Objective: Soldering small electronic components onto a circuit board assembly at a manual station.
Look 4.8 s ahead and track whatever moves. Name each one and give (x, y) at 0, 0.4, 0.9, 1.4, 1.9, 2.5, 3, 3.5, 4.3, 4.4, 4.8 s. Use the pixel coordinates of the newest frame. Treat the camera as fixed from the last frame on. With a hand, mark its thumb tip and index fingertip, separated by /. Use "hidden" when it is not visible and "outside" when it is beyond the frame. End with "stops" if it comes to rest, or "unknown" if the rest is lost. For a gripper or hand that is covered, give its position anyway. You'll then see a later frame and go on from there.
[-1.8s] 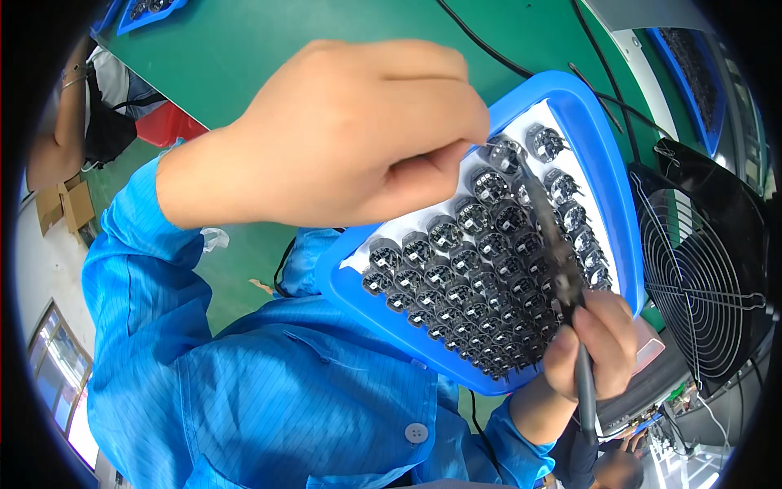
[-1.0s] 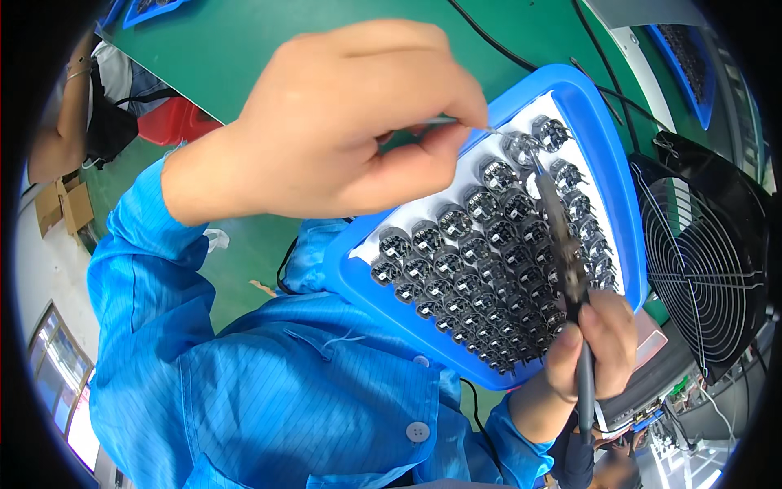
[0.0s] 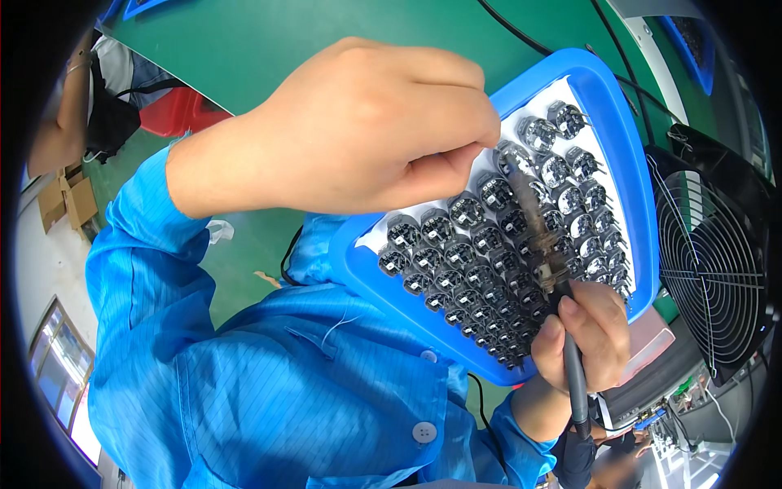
soldering iron with gray handle: (558, 291) (554, 292) (541, 330) (555, 307) (597, 362) (612, 412) (570, 429) (507, 364) (520, 330) (520, 331) (525, 326)
thin silver solder wire: (492, 148) (483, 171) (470, 202) (486, 163) (439, 132) (468, 214) (376, 238) (458, 217) (470, 210) (466, 212) (462, 212)
left hand: (450, 137)/(479, 140) (444, 140)/(473, 146) (419, 183)/(450, 184) (438, 153)/(471, 158) (410, 150)/(416, 127) (441, 224)/(449, 211) (363, 246)/(370, 239) (425, 211)/(443, 210) (440, 202)/(450, 204) stops
right hand: (537, 314)/(561, 301) (535, 315)/(557, 305) (521, 361)/(546, 354) (539, 328)/(563, 315) (571, 406)/(602, 384) (611, 424)/(620, 418) (545, 477)/(585, 426) (499, 376)/(521, 377) (505, 351)/(531, 341) (507, 349)/(532, 338) (511, 345)/(537, 332)

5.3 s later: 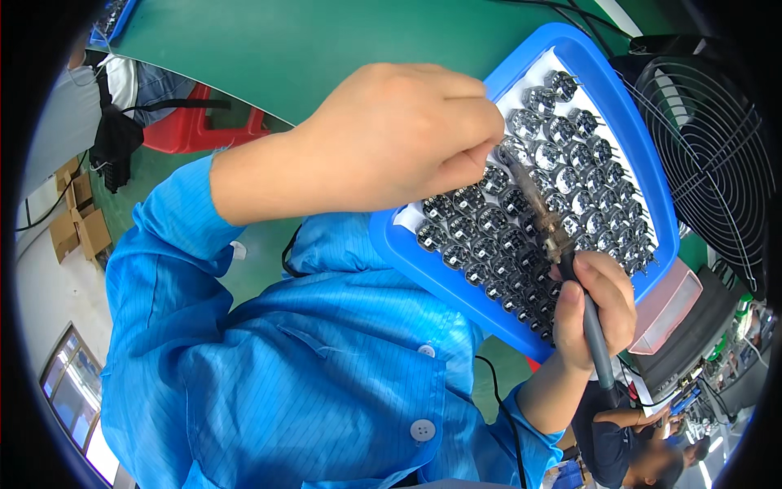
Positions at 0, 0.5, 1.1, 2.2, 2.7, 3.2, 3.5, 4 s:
soldering iron with gray handle: (566, 259) (546, 283) (545, 281) (540, 283) (510, 302) (508, 302) (508, 301) (511, 316)
thin silver solder wire: (496, 147) (474, 176) (478, 175) (458, 173) (435, 200) (430, 203) (426, 205) (421, 209)
left hand: (471, 145)/(484, 139) (447, 171)/(464, 168) (444, 172)/(462, 171) (427, 175)/(441, 170) (409, 199)/(424, 199) (413, 198)/(427, 199) unknown
right hand: (557, 286)/(579, 266) (539, 307)/(561, 286) (535, 301)/(558, 285) (533, 314)/(553, 293) (500, 323)/(519, 309) (497, 323)/(516, 309) (500, 319)/(518, 306) (495, 344)/(521, 323)

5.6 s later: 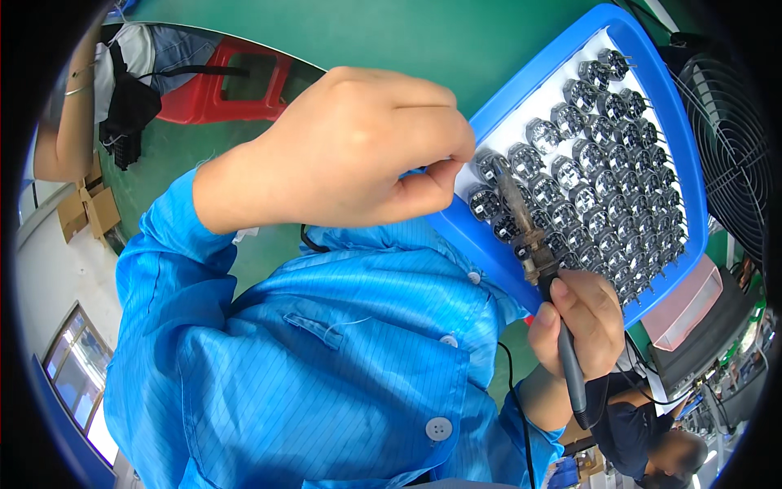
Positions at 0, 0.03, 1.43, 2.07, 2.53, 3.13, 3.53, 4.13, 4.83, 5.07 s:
soldering iron with gray handle: (546, 278) (545, 277) (584, 362) (513, 320) (513, 319) (517, 315) (511, 316) (508, 316) (536, 356) (533, 341)
thin silver solder wire: (466, 160) (466, 161) (437, 198) (461, 208) (459, 215) (460, 205) (463, 212) (460, 215) (478, 252) (494, 252)
left hand: (434, 158)/(458, 156) (435, 156)/(456, 155) (420, 203)/(428, 194) (433, 203)/(450, 201) (433, 201)/(450, 202) (427, 197)/(445, 200) (429, 204)/(447, 208) (427, 205)/(442, 209) (452, 233)/(469, 235) (462, 238)/(483, 242)
right hand: (534, 301)/(549, 292) (534, 302)/(549, 292) (567, 405)/(600, 373) (499, 331)/(519, 329) (500, 334)/(521, 324) (506, 333)/(529, 320) (498, 331)/(522, 322) (493, 331)/(515, 328) (522, 374)/(546, 363) (523, 351)/(541, 346)

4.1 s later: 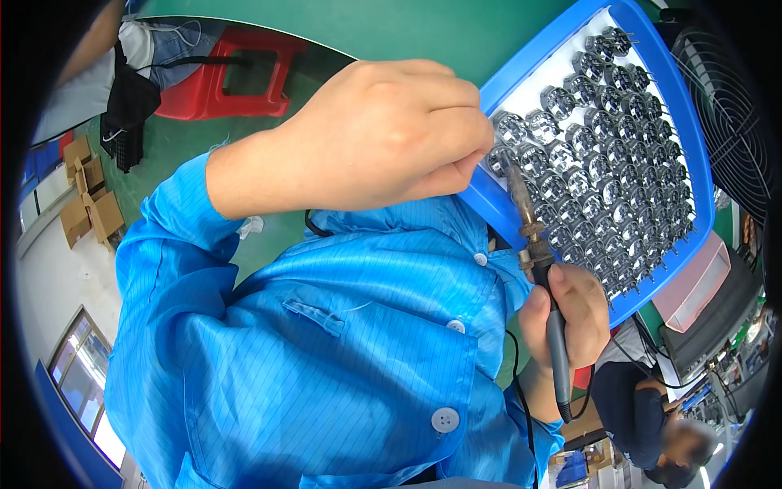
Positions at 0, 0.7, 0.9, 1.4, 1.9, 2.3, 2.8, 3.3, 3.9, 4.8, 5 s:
soldering iron with gray handle: (541, 268) (570, 314) (565, 298) (568, 289) (568, 286) (569, 289) (582, 260) (584, 259) (582, 259) (584, 297) (577, 289)
thin silver solder wire: (492, 152) (514, 185) (528, 190) (528, 188) (529, 186) (529, 184) (539, 133) (535, 124) (540, 135) (536, 186) (534, 180)
left hand: (456, 145)/(476, 141) (486, 168)/(507, 164) (493, 180)/(518, 177) (497, 176)/(519, 174) (492, 179)/(516, 174) (498, 174)/(521, 171) (506, 124)/(527, 124) (512, 118)/(531, 113) (506, 124)/(528, 122) (504, 174)/(529, 170) (500, 171)/(524, 169)
right hand: (525, 286)/(550, 279) (557, 334)/(580, 321) (556, 310)/(572, 304) (559, 302)/(577, 295) (557, 305)/(579, 290) (558, 307)/(579, 293) (569, 276)/(591, 264) (573, 275)/(593, 264) (576, 274)/(594, 262) (580, 317)/(595, 302) (572, 308)/(589, 291)

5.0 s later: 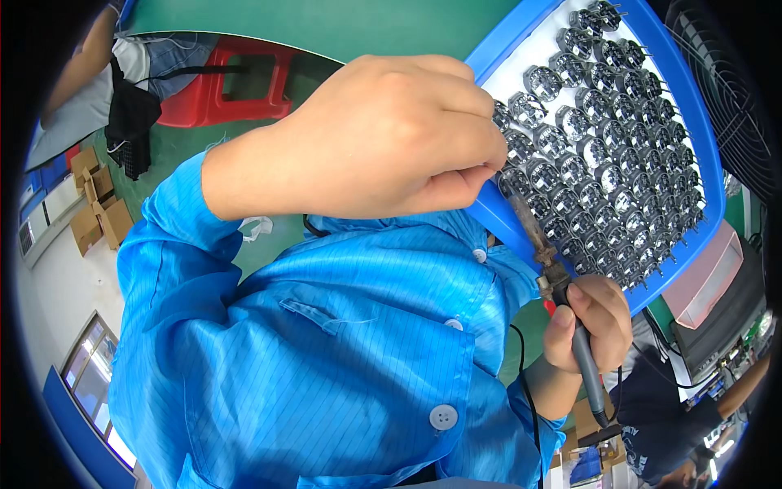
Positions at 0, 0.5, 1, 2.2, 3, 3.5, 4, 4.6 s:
soldering iron with gray handle: (561, 289) (612, 283) (614, 240) (627, 229) (584, 282) (587, 296) (685, 340) (710, 340)
thin silver solder wire: (499, 172) (543, 108) (561, 112) hidden (496, 167) (486, 123) (516, 73) (531, 27)
left hand: (463, 165)/(484, 161) (510, 105)/(531, 100) (529, 103)/(548, 97) (513, 109)/(534, 102) (460, 159)/(477, 155) (473, 140)/(490, 124) (506, 78)/(512, 69) (519, 34)/(512, 34)
right hand: (554, 310)/(575, 291) (603, 310)/(625, 292) (606, 263)/(629, 247) (620, 257)/(640, 237) (583, 298)/(600, 283) (591, 321)/(606, 292) (683, 360)/(685, 338) (708, 359)/(710, 337)

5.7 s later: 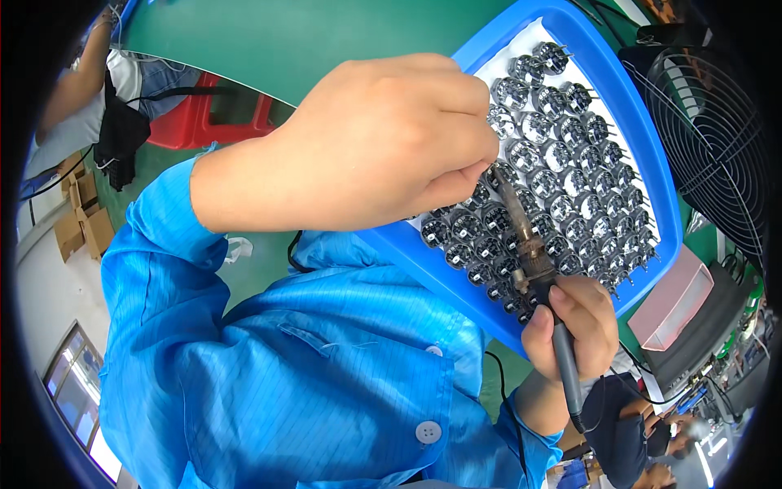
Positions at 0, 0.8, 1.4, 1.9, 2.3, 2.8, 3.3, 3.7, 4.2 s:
soldering iron with gray handle: (541, 280) (545, 264) (543, 266) (598, 272) (581, 243) (584, 237) (582, 240) (619, 225) (608, 193)
thin silver solder wire: (492, 164) hidden hidden (505, 115) (513, 111) (522, 107) (517, 117) (531, 72) (530, 72)
left hand: (457, 157)/(478, 154) (444, 150)/(465, 149) (442, 157)/(471, 148) (468, 108)/(496, 101) unknown
right hand: (533, 303)/(554, 295) (532, 290)/(557, 276) (532, 289)/(558, 275) (594, 316)/(615, 282) (569, 271)/(593, 257) (575, 267)/(598, 249) (573, 264)/(592, 248) (614, 265)/(637, 239) (601, 221)/(622, 200)

